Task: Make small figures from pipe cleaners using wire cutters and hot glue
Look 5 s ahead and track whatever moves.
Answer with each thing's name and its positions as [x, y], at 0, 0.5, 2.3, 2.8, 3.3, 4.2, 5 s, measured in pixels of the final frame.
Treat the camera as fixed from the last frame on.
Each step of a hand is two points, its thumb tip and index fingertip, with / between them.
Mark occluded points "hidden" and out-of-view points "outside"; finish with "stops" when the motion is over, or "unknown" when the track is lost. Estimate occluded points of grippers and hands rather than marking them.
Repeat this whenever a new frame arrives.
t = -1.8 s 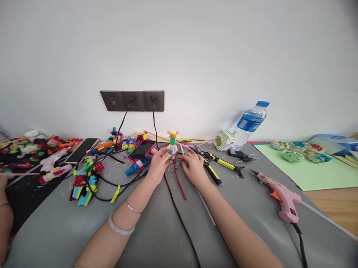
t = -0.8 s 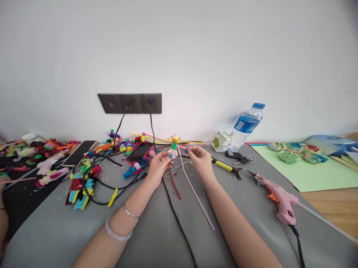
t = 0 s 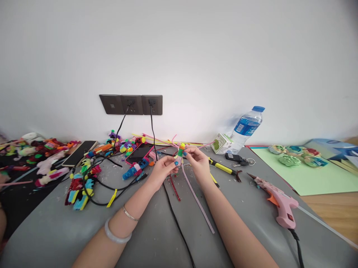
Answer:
pink hot glue gun: [279, 198] [279, 198] [281, 196] [278, 179] [216, 169] stops
right hand: [184, 152]/[184, 152] [184, 153]/[185, 154] [275, 201]/[284, 215] [253, 183]/[257, 198] [209, 180]/[203, 182] [205, 181]/[205, 189] [205, 180]/[207, 190]

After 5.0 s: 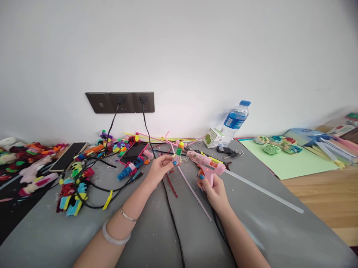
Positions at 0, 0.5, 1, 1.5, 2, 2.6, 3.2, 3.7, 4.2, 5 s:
yellow and green pipe cleaner figure with pink ears: [178, 151] [179, 151] [177, 150] [178, 151] [178, 151] [176, 149] [169, 145] [169, 145] [168, 144] [171, 146]
pink hot glue gun: [208, 164] [208, 163] [209, 163] [204, 165] [205, 166] [208, 166] [236, 173] [261, 180] stops
left hand: [178, 162]/[176, 161] [177, 161]/[175, 160] [177, 160]/[174, 159] [177, 162]/[173, 160] [177, 162]/[173, 160] [174, 158]/[172, 157] [170, 155]/[167, 153] [170, 155]/[166, 153] [169, 154]/[166, 154] [171, 156]/[168, 156]
right hand: [199, 174]/[201, 183] [199, 174]/[202, 184] [199, 174]/[195, 175] [195, 178]/[199, 187] [195, 178]/[202, 189] [199, 178]/[200, 182] unknown

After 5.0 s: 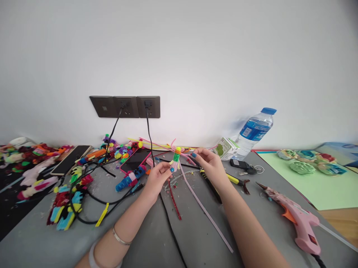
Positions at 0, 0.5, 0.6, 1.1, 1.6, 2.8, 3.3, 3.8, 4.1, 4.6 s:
yellow and green pipe cleaner figure with pink ears: [176, 157] [178, 159] [178, 160] [178, 161] [175, 157] [171, 155] [176, 160] [177, 160] [180, 163] [180, 164]
right hand: [193, 154]/[192, 156] [186, 157]/[185, 160] [186, 158]/[185, 161] [185, 159]/[184, 161] [186, 158]/[186, 159] [182, 175]/[179, 178] [196, 154]/[198, 157] [195, 157]/[196, 156] [193, 157]/[194, 158] [188, 161]/[186, 163]

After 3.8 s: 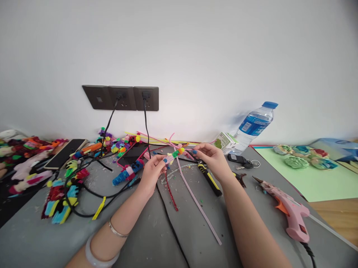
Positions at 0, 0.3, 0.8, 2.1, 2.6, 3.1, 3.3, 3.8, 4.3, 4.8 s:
yellow and green pipe cleaner figure with pink ears: [175, 154] [178, 157] [178, 158] [179, 157] [179, 156] [176, 153] [172, 149] [180, 148] [190, 142] [189, 143]
left hand: [170, 160]/[168, 158] [171, 160]/[170, 157] [171, 161]/[170, 158] [171, 160]/[171, 158] [171, 160]/[170, 158] [168, 158]/[167, 156] [170, 159]/[167, 158] [171, 165]/[171, 159] [137, 155]/[136, 142] [137, 155]/[138, 144]
right hand: [193, 151]/[194, 151] [191, 151]/[192, 152] [186, 155]/[184, 157] [182, 155]/[183, 154] [186, 150]/[183, 153] [188, 150]/[188, 146] [186, 151]/[184, 146] [178, 156]/[176, 159] [187, 149]/[186, 152] [186, 149]/[185, 152]

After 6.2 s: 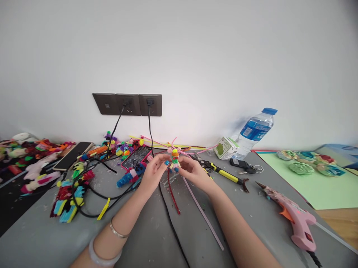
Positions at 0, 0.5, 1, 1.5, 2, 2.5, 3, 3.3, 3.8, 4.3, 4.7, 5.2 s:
yellow and green pipe cleaner figure with pink ears: [175, 159] [171, 162] [171, 162] [170, 161] [170, 161] [169, 163] [173, 162] stops
left hand: [170, 161]/[171, 157] [172, 163]/[172, 155] [172, 162]/[171, 153] [171, 161]/[170, 157] [171, 161]/[170, 154] [173, 165]/[170, 161] [172, 164]/[171, 158] [172, 164]/[173, 159] [174, 166]/[171, 162] [174, 167]/[173, 164] [173, 163]/[173, 162] [173, 167]/[173, 162]

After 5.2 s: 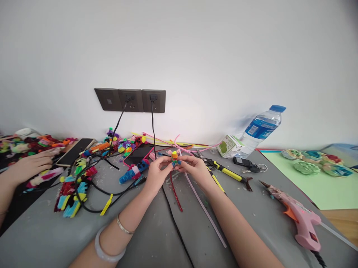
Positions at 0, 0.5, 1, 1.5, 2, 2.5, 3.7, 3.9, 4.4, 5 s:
yellow and green pipe cleaner figure with pink ears: [175, 158] [175, 158] [175, 158] [175, 159] [176, 159] [176, 158] [178, 156] [177, 155] [177, 154] [173, 150]
right hand: [177, 161]/[175, 160] [178, 160]/[175, 157] [178, 160]/[175, 158] [177, 160]/[176, 160] [177, 160]/[177, 161] [178, 160]/[176, 160] [181, 157]/[181, 157] [182, 157]/[182, 156] [184, 156]/[184, 156] [190, 152]/[188, 152]

